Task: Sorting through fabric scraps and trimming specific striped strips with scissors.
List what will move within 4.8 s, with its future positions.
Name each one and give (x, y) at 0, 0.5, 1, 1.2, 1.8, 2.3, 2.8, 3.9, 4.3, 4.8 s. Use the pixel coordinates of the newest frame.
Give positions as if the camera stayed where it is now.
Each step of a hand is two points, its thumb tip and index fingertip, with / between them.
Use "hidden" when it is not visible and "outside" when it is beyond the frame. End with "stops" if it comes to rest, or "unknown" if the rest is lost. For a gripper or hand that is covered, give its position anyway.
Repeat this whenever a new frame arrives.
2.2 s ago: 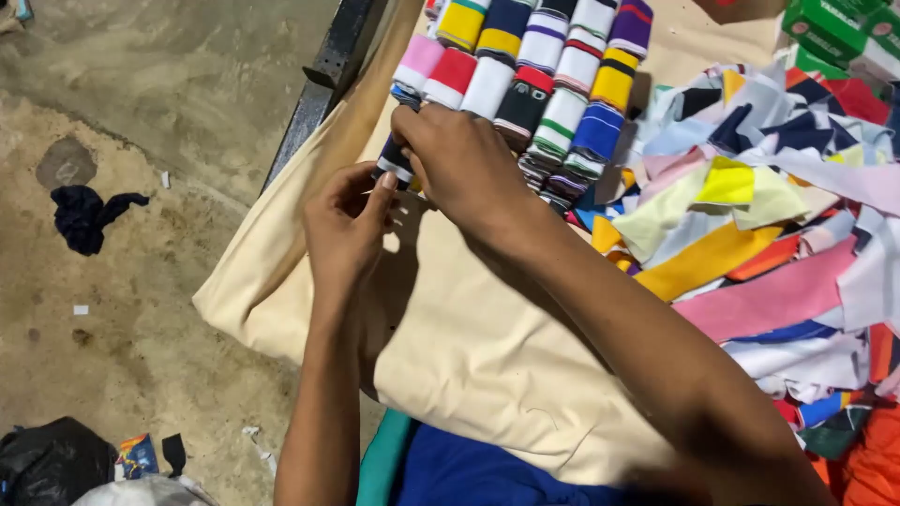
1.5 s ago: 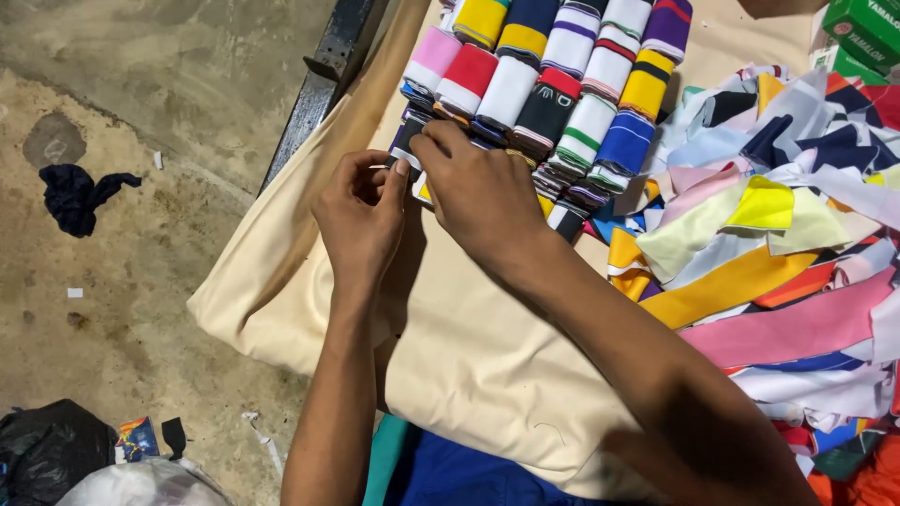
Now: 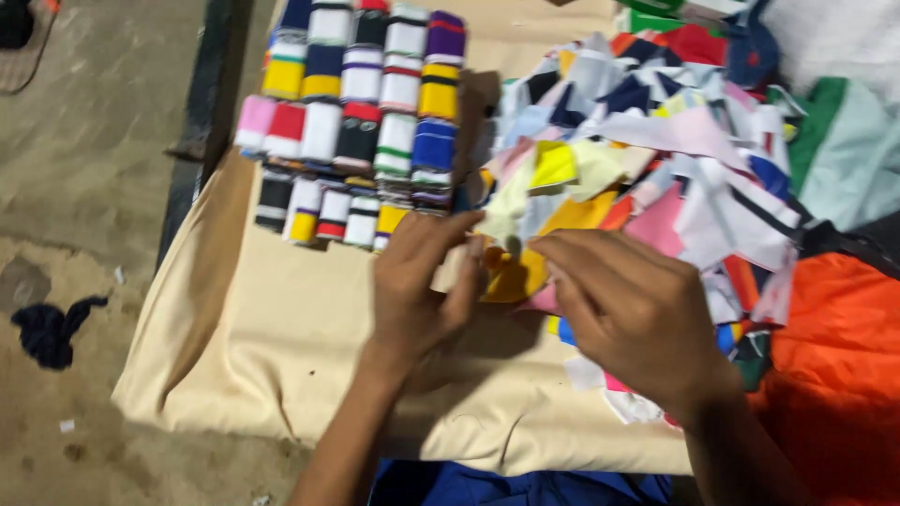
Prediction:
bunch of colorful fabric scraps: (647, 204) (653, 205) (725, 209) (699, 214) (719, 219) (671, 203) (718, 161) (715, 184) stops
white strip with yellow and purple stripes: hidden hidden hidden hidden hidden hidden hidden (662, 289) (695, 285) (646, 301)
left hand: (476, 245)/(481, 218) (637, 243)/(633, 218) (647, 265)/(664, 223) (645, 227)/(643, 225) (669, 264)/(614, 132) (613, 274)/(595, 255) (660, 204)/(626, 159) (638, 297)/(621, 287) (675, 340)/(679, 337) (673, 319)/(665, 306)
right hand: (564, 262)/(535, 248) (675, 266)/(673, 234) (893, 189)/(867, 113) (797, 192)/(772, 124) (823, 296)/(822, 276) (688, 300)/(717, 239) (718, 222)/(746, 164) (653, 316)/(678, 310) (731, 347)/(723, 335) (628, 385)/(640, 352)

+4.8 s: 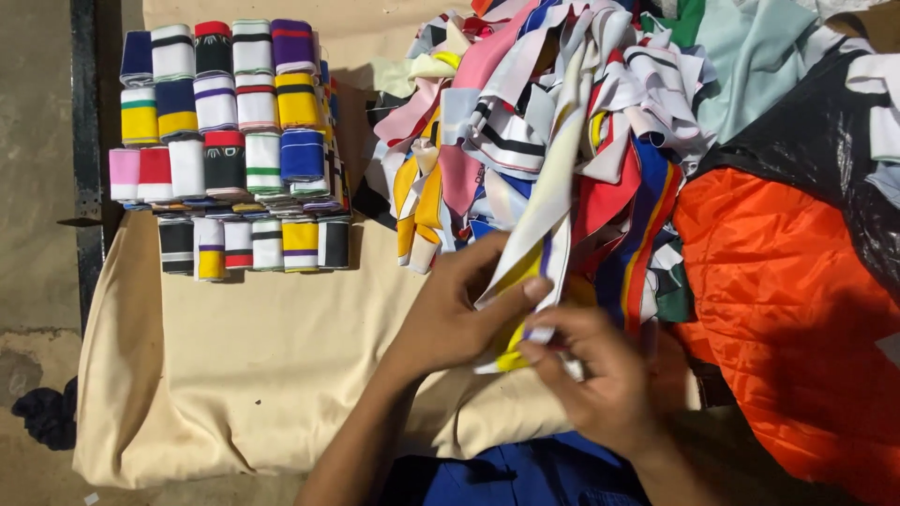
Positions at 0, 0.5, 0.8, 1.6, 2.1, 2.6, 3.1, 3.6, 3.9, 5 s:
white strip with yellow and purple stripes: (532, 267) (546, 261) (558, 336) (570, 324) (457, 305) (484, 291) (597, 273) (515, 274) (522, 272) (521, 232)
left hand: (541, 283)/(542, 269) (544, 329)/(526, 348) (579, 422)/(526, 467) (552, 277)/(553, 278) (363, 217)/(374, 217) (429, 183)/(442, 186) (536, 136)/(533, 121) (438, 214)/(433, 232) (462, 248)/(456, 230) (541, 187)/(545, 181)
right hand: (528, 356)/(534, 320) (580, 303)/(595, 286) (529, 293)/(517, 287) (612, 300)/(633, 331) (528, 327)/(510, 296) (515, 335)/(535, 351) (641, 285)/(642, 298) (598, 283)/(594, 248) (603, 263)/(593, 246) (594, 230)/(650, 161)

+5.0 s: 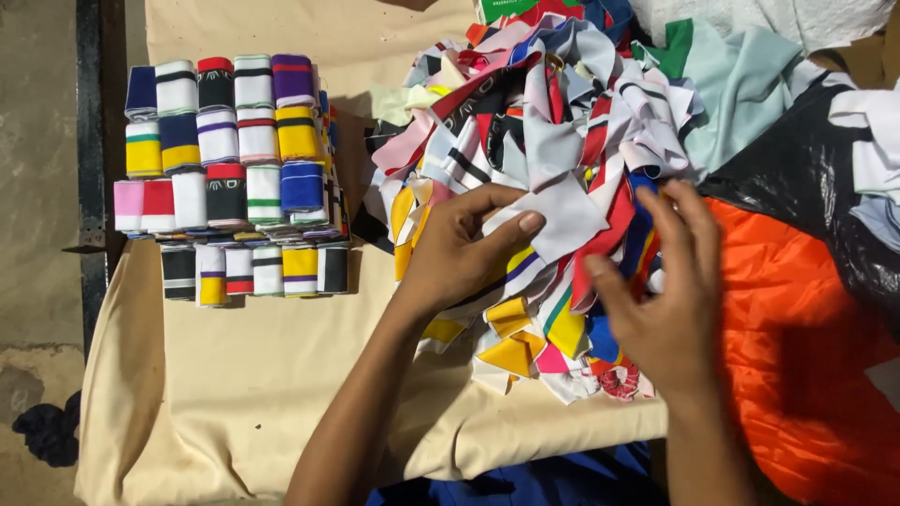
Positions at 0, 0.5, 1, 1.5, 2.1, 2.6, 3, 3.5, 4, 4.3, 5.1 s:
white strip with yellow and purple stripes: (517, 259) (534, 261) (597, 337) (587, 320) (589, 314) (592, 313) (578, 307) (531, 293) (511, 287) (513, 290) (472, 267)
large scissors with red and white wrapped handles: (616, 378) (616, 378) (612, 374) (609, 371) (695, 342) (816, 405) (762, 215) (611, 284) (609, 289) (652, 303) (678, 179)
left hand: (536, 218)/(540, 210) (557, 255)/(552, 250) (626, 344)/(620, 343) (613, 320)/(613, 323) (613, 311)/(611, 315) (619, 310)/(614, 316) (591, 287)/(581, 289) (541, 274)/(530, 276) (521, 251)/(509, 237) (527, 260)/(559, 246) (504, 235)/(500, 185)
right hand: (588, 258)/(642, 191) (603, 283)/(635, 200) (618, 378)/(641, 374) (581, 375)/(622, 360) (713, 426)/(770, 366) outside (760, 351)/(823, 281) (593, 313)/(626, 252) (600, 350)/(620, 291) (618, 392)/(661, 329) (603, 253)/(627, 202)

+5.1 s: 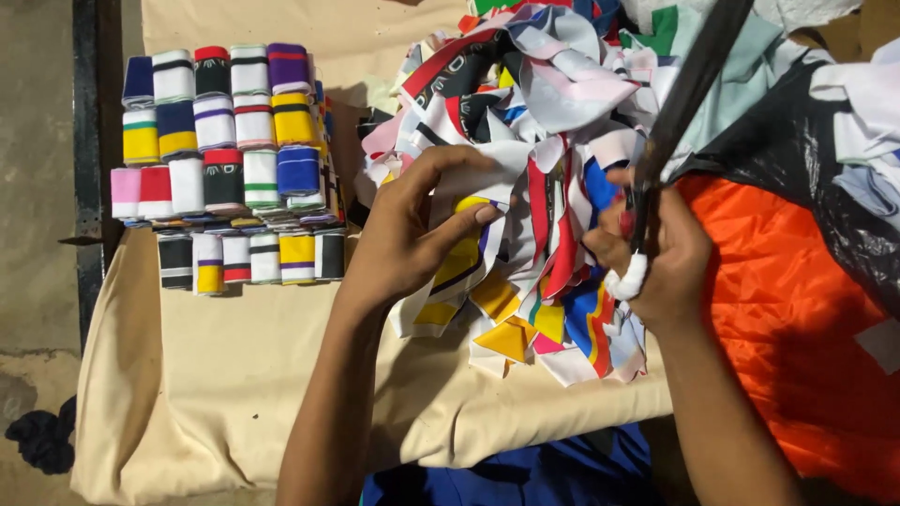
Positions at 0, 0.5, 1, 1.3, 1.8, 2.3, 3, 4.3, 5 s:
white strip with yellow and purple stripes: (461, 246) (455, 244) (470, 247) (513, 260) (514, 272) (494, 273) (461, 244) (429, 242) (423, 248)
large scissors with red and white wrapped handles: (655, 157) (607, 142) (584, 165) (595, 159) (592, 159) (565, 161) (515, 97) (563, 264) (573, 269)
left hand: (491, 214)/(486, 165) (478, 214)/(487, 190) (491, 244)/(497, 208) (539, 265)/(553, 225) (529, 269)/(545, 252) (527, 275)/(537, 253) (510, 197)/(516, 184) (475, 209)/(479, 184) (461, 219)/(464, 189)
right hand: (588, 233)/(609, 184) (579, 230)/(580, 197) (563, 271)/(559, 218) (549, 239)/(560, 202) (546, 239)/(561, 199) (535, 242)/(545, 197) (521, 190)/(540, 111) (580, 341)/(562, 278) (606, 350)/(582, 269)

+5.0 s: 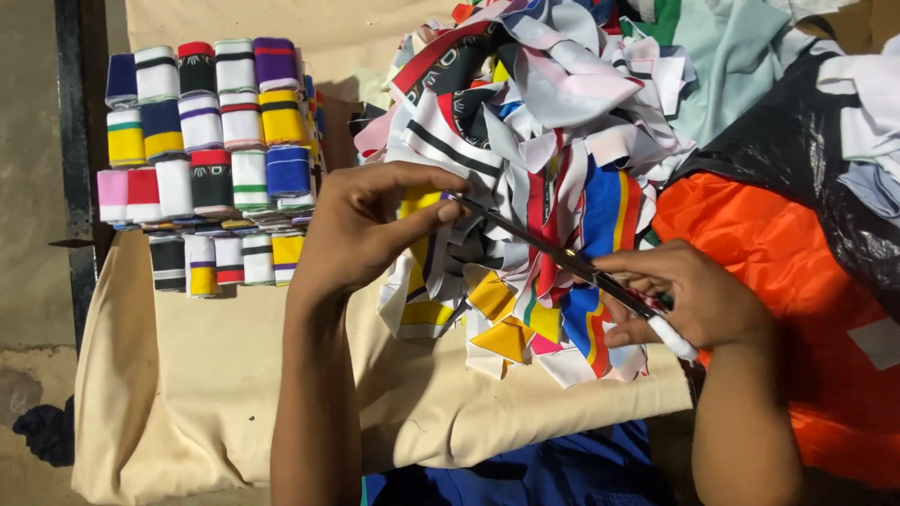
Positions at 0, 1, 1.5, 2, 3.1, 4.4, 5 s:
white strip with yellow and purple stripes: (420, 246) (413, 258) (411, 267) (410, 271) (409, 274) (416, 283) (412, 281)
left hand: (460, 216)/(464, 184) (454, 233)/(466, 211) (461, 240)/(477, 214) (461, 236)/(474, 208) (463, 237)/(474, 210) (467, 243)/(480, 219) (469, 246)/(480, 210)
right hand: (609, 347)/(586, 264) (616, 364)/(592, 282) stops

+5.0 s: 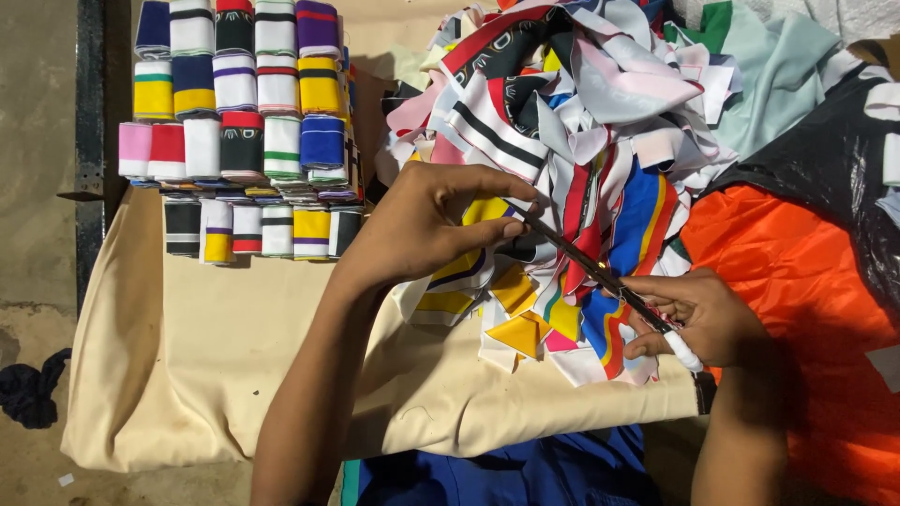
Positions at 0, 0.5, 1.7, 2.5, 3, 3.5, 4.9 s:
left hand: (521, 230)/(535, 195) (521, 232)/(537, 200) (531, 238)/(543, 200) (536, 245)/(546, 205) (540, 246)/(549, 208) (539, 246)/(550, 205) (519, 208)/(524, 134)

